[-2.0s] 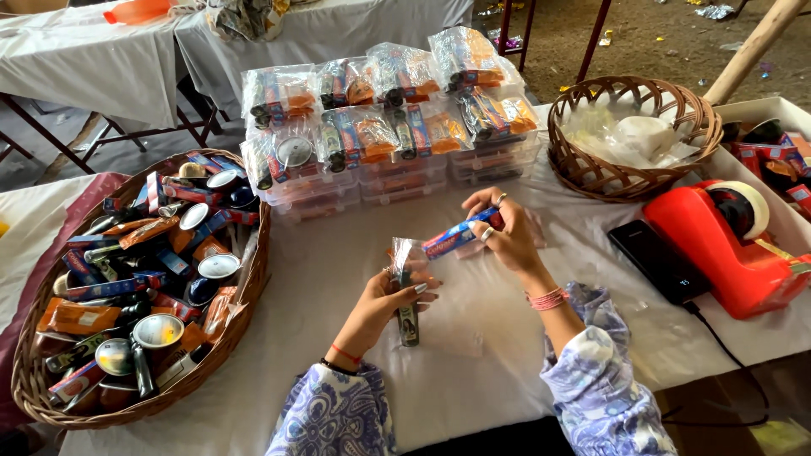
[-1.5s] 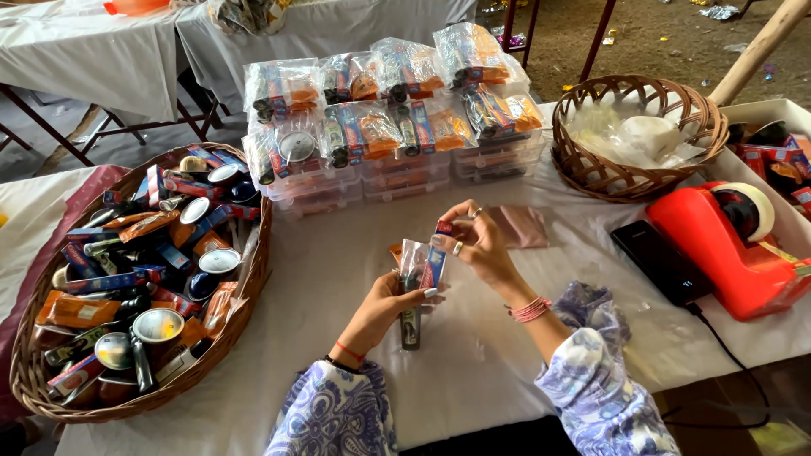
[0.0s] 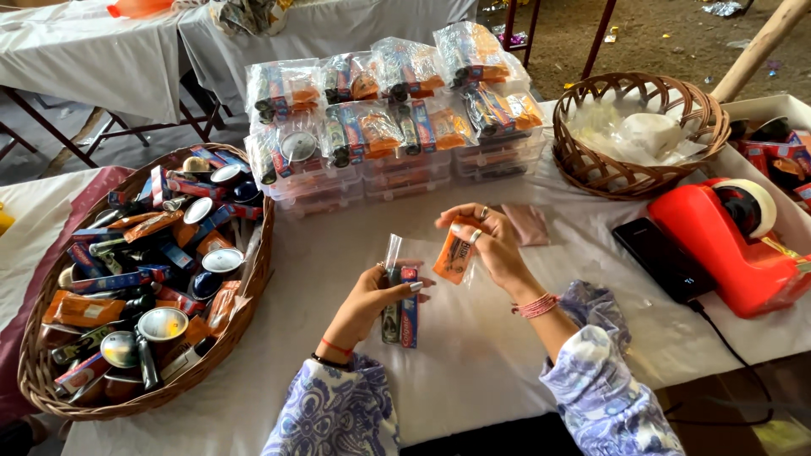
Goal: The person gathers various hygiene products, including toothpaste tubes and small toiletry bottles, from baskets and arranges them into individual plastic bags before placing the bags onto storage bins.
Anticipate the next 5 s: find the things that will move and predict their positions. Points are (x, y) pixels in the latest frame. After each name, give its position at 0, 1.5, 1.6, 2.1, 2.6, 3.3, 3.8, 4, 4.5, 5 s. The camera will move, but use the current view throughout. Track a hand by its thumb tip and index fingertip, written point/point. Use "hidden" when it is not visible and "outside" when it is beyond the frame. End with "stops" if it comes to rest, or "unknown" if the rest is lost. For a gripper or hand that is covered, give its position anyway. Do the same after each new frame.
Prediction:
clear plastic bag: (402, 289) (408, 253) (407, 252) (411, 258) (420, 266) (427, 280) (482, 172) (468, 117) (442, 128) (431, 124)
small dark bottle: (392, 312) (388, 268) (386, 267) (391, 272) (397, 277) (404, 292) (446, 184) (438, 126) (419, 132) (406, 129)
blue and red toothpaste box: (409, 308) (406, 263) (404, 262) (408, 266) (412, 273) (418, 284) (468, 169) (455, 109) (432, 119) (424, 122)
orange soap packet: (455, 253) (431, 266) (430, 265) (433, 269) (441, 272) (449, 285) (504, 173) (489, 114) (460, 136) hidden
left hand: (413, 284)/(420, 264) (362, 247)/(349, 239) (362, 246)/(355, 241) (370, 246)/(367, 224) (367, 243)/(370, 245) (374, 258)/(373, 249) (374, 263)/(384, 257) (378, 269)/(388, 261) (382, 270)/(387, 262) (380, 265)/(381, 255)
right hand: (457, 228)/(448, 216) (453, 221)/(447, 220) (454, 221)/(448, 220) (442, 237)/(435, 213) (449, 233)/(453, 243) (435, 256)/(427, 239) (494, 132)/(484, 112) (480, 81)/(472, 65) (445, 98)/(447, 88) (436, 141)/(436, 103)

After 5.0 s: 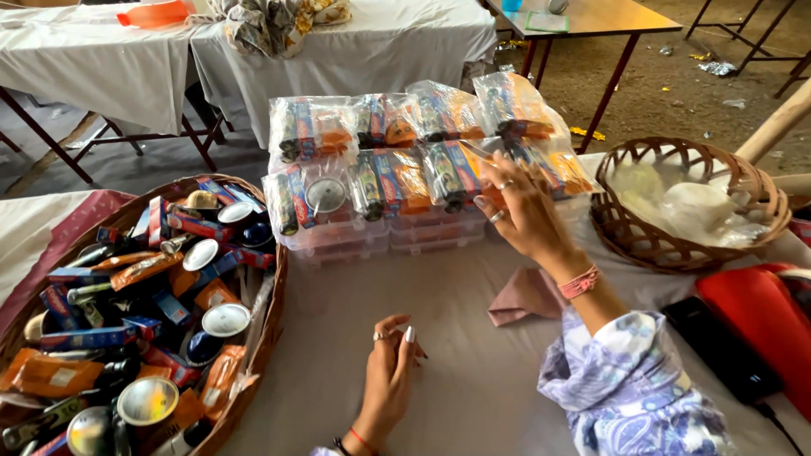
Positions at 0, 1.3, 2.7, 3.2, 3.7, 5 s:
blue and red toothpaste box: (174, 313) hidden (134, 270) (302, 304) (441, 332) (435, 310)
orange soap packet: (215, 296) (215, 296) (180, 274) (250, 278) (450, 342) (440, 338)
left hand: (408, 334)/(407, 319) (174, 328)/(185, 317) (178, 272)/(163, 273) (246, 285)/(271, 285) (463, 362)/(449, 326) (462, 366)/(438, 313)
right hand: (479, 201)/(484, 161) (527, 303)/(526, 279) stops

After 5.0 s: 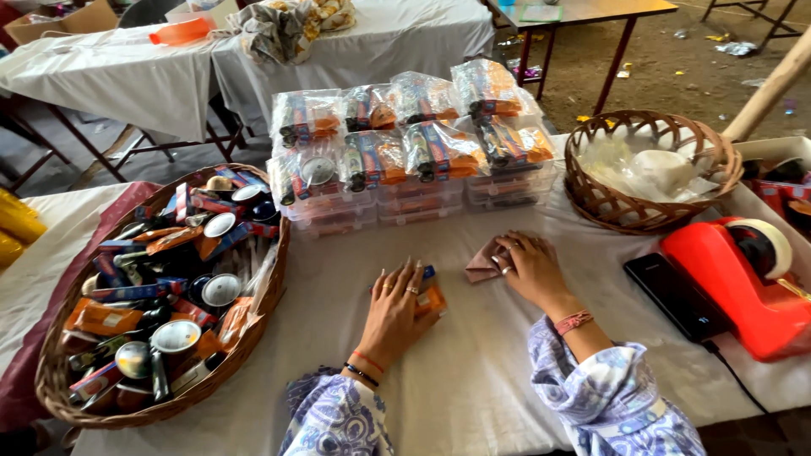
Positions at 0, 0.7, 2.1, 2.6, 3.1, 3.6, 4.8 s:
blue and red toothpaste box: (423, 274) (397, 275) stops
orange soap packet: (428, 299) (380, 294) stops
small dark bottle: (160, 377) (160, 377) (160, 377) (160, 377) hidden hidden (430, 293)
left hand: (438, 310)/(416, 265) (434, 305)/(405, 259) (224, 278)/(214, 269) (200, 290)/(191, 285) (193, 310)/(155, 329) (229, 289)/(214, 259) (424, 309)/(419, 281)
right hand: (500, 261)/(499, 239) (486, 259)/(487, 241) (515, 262)/(515, 246) (514, 262)/(516, 246) (514, 261)/(516, 246) (513, 262)/(515, 239) (480, 258)/(478, 246)

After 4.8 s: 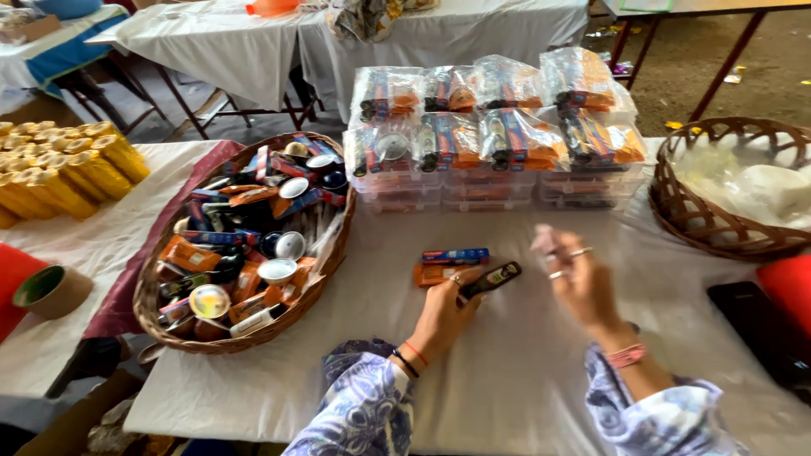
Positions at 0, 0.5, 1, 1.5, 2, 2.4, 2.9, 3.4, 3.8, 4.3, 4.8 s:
pink cloth: (547, 248) (509, 277) (498, 272) (514, 262) (514, 263) (529, 259) (526, 255) (515, 278) (495, 287) (472, 301) (503, 273)
small dark bottle: (489, 280) (476, 292) (465, 299) (471, 291) (478, 294) (493, 285) (494, 285) (479, 287) (462, 264) (464, 265) (519, 300)
left hand: (481, 295)/(479, 267) (481, 304)/(462, 254) (480, 304)/(465, 256) (477, 299)/(473, 277) (479, 302)/(465, 263) (481, 304)/(477, 285) (482, 303)/(473, 282) (478, 294)/(467, 282) (463, 279)/(473, 274) (458, 277)/(478, 283) (495, 303)/(496, 305)
right hand: (549, 252)/(547, 240) (522, 299)/(497, 276) (500, 313)/(486, 296) (509, 290)/(499, 278) (508, 295)/(492, 277) (535, 287)/(524, 268) (532, 279)/(517, 260) (527, 301)/(517, 268) (513, 309)/(496, 269) (498, 323)/(482, 307) (511, 287)/(507, 269)

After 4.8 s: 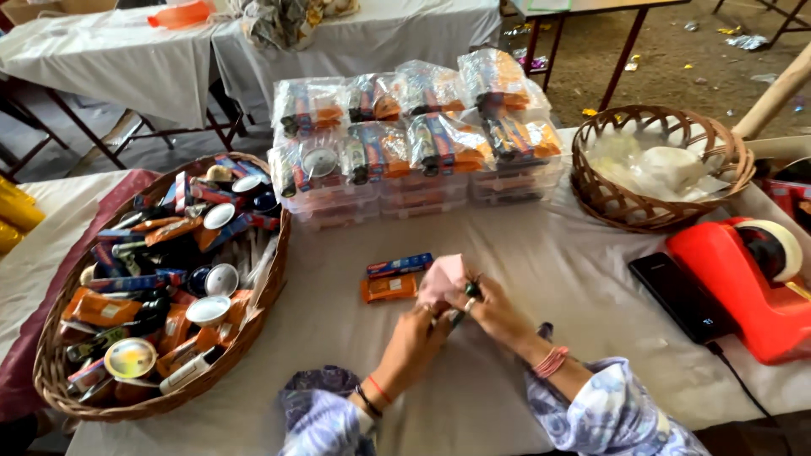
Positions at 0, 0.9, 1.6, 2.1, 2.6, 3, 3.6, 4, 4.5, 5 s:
pink cloth: (442, 280) (448, 284) (445, 285) (457, 276) (505, 235) (463, 264) (443, 261) (432, 254) (493, 255) (474, 244)
small dark bottle: (461, 304) (457, 313) (455, 313) (461, 311) (463, 273) (459, 303) (467, 296) (473, 291) (481, 284) (452, 305)
right hand: (452, 292)/(446, 275) (455, 279)/(440, 271) (459, 277)/(432, 279) (463, 273)/(457, 270) (520, 240)/(510, 234) (474, 260)/(480, 246) (445, 296)/(433, 271) (439, 305)/(415, 280) (506, 241)/(487, 248) (464, 275)/(453, 255)

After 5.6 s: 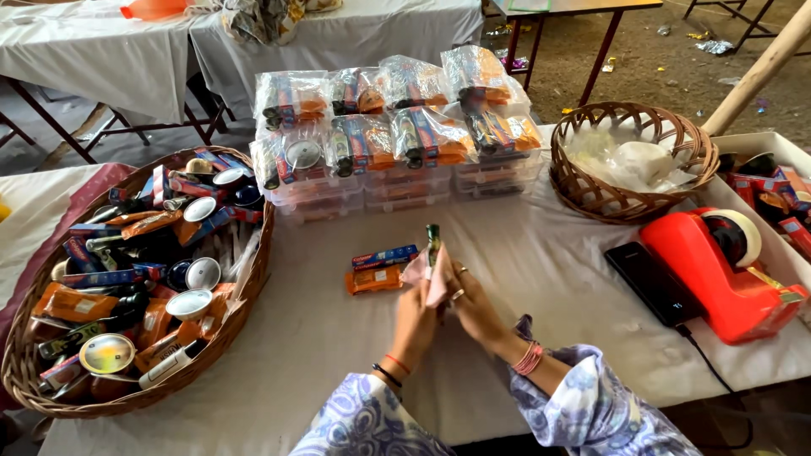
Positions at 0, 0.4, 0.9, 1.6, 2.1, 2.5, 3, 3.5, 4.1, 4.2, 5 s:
pink cloth: (428, 271) (442, 258) (429, 271) (420, 286) (451, 257) (455, 256) (439, 269) (508, 234) (462, 272) (469, 269) (442, 270)
blue and red toothpaste box: (384, 257) (384, 257) (384, 257) (384, 257) (384, 257) (384, 257) (384, 257) (394, 257) (428, 292) stops
small dark bottle: (433, 248) (459, 278) (440, 243) (405, 253) (396, 264) (463, 292) (442, 263) (494, 238) (515, 257) stops
left hand: (431, 278)/(443, 300) (452, 299)/(453, 319) (422, 278)/(435, 306) (398, 266)/(419, 270) (388, 262)/(410, 266) (475, 306)/(452, 297) (431, 278)/(419, 299) (384, 269)/(369, 257) (433, 299)/(406, 260) (433, 296)/(408, 257) (427, 289)/(409, 259)
right hand: (449, 280)/(436, 262) (468, 257)/(453, 246) (444, 276)/(432, 265) (426, 308)/(420, 276) (462, 261)/(454, 255) (487, 241)/(464, 229) (448, 281)/(435, 278) (521, 256)/(517, 245) (466, 281)/(457, 268) (471, 281)/(460, 265) (450, 306)/(430, 289)

